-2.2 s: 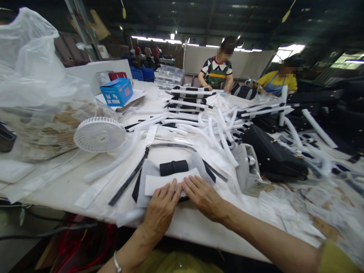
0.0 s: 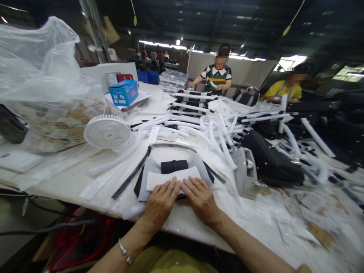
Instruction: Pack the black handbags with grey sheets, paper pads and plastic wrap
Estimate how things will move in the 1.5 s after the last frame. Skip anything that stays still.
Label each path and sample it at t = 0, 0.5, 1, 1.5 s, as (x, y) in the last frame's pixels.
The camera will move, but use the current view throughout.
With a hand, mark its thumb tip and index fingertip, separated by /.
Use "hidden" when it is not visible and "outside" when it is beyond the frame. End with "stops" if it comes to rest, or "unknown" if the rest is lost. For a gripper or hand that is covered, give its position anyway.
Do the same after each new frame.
white foam tube: (138, 209) (138, 209) (161, 200) (167, 192)
left hand: (173, 193)/(181, 182) (156, 225)/(157, 216) (163, 208)/(160, 199) (163, 187)/(165, 189)

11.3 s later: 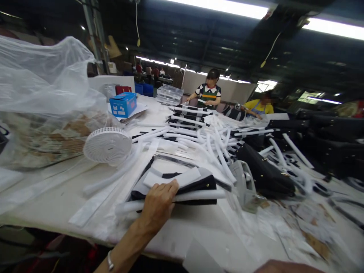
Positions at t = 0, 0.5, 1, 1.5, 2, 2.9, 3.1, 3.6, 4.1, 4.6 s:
black handbag with grey sheet and white pad: (173, 184) (170, 178) (172, 184) (176, 187) (176, 184) (176, 184) (175, 183) (177, 181) (178, 177) (179, 186)
white foam tube: (175, 199) (170, 188) (181, 202) (181, 202) (181, 202) (181, 202) (181, 202) (178, 194) (179, 189) (189, 205)
translucent plastic wrap strip: hidden hidden hidden (179, 161) (176, 164) (189, 157) (184, 180) (164, 232) (149, 234) (203, 235)
left hand: (167, 197)/(178, 183) (155, 192)/(167, 174) (165, 199)/(175, 189) (176, 202)/(182, 193) (177, 202)/(184, 191) (176, 195)/(186, 187) (176, 194)/(185, 187) (171, 191)/(184, 182) (171, 190)/(184, 177) (179, 199)/(188, 192)

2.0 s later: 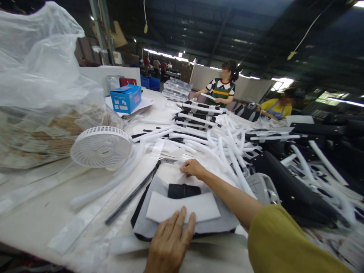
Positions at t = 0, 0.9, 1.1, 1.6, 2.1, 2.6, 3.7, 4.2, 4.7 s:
black handbag with grey sheet and white pad: (183, 208) (183, 208) (182, 204) (185, 200) (185, 195) (187, 208) (187, 209) (193, 215) (188, 211)
white foam tube: (192, 242) (192, 242) (192, 242) (186, 224) (187, 215) (201, 239) hidden (176, 258) (176, 258)
translucent plastic wrap strip: (182, 171) (200, 168) (194, 202) outside (146, 271) outside (197, 196) (210, 169) (225, 189)
left hand: (184, 233)/(193, 217) (183, 223)/(196, 211) (183, 221)/(196, 211) (177, 213)/(194, 202) (176, 212)/(194, 195) (186, 226)/(199, 216) (192, 211)/(200, 202) (208, 170)/(208, 172) (230, 185)/(229, 186)
right hand: (179, 168)/(182, 170) (204, 160)/(207, 162) (197, 207)/(198, 210) outside outside outside (202, 254)/(207, 235) (198, 254)/(203, 232) (196, 254)/(201, 233)

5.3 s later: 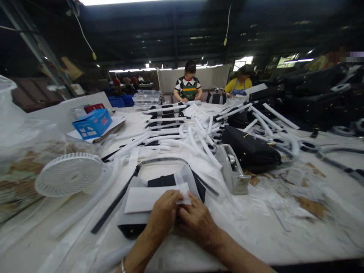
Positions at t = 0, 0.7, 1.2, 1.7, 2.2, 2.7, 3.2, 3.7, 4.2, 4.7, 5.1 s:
white foam tube: (122, 252) (122, 252) (174, 230) (178, 213) (146, 235) (145, 230) (144, 221) stops
translucent plastic wrap strip: (183, 190) (180, 189) (182, 190) (181, 190) (182, 190) (181, 189) (174, 255) (185, 245) (181, 194) (181, 185) (182, 185)
left hand: (172, 204)/(183, 200) (179, 213)/(184, 212) (179, 214)/(183, 214) (179, 214)/(183, 210) (180, 214)/(187, 209) (180, 211)/(186, 208) (177, 209)/(185, 205) (177, 205)/(184, 201) (181, 212)/(187, 206) (177, 212)/(185, 202) (175, 213)/(184, 199)
right hand: (174, 223)/(176, 215) (179, 217)/(181, 215) (188, 231)/(188, 232) (186, 215)/(187, 220) (212, 205)/(211, 198) (201, 216)/(196, 207) (182, 258)/(172, 258) (191, 265)/(181, 271) (177, 214)/(173, 217) (188, 176)/(179, 172) (181, 172)/(179, 172)

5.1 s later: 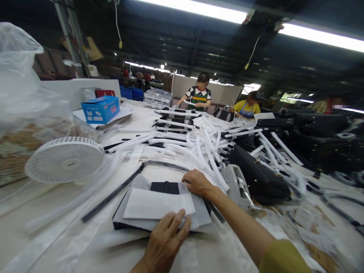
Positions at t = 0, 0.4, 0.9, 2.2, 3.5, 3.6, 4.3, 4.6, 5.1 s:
translucent plastic wrap strip: (187, 199) (187, 198) (186, 197) (182, 163) hidden hidden (187, 199) (189, 208) outside
right hand: (185, 184)/(182, 184) (187, 180)/(186, 183) (185, 181)/(185, 183) (180, 177)/(181, 177) unknown

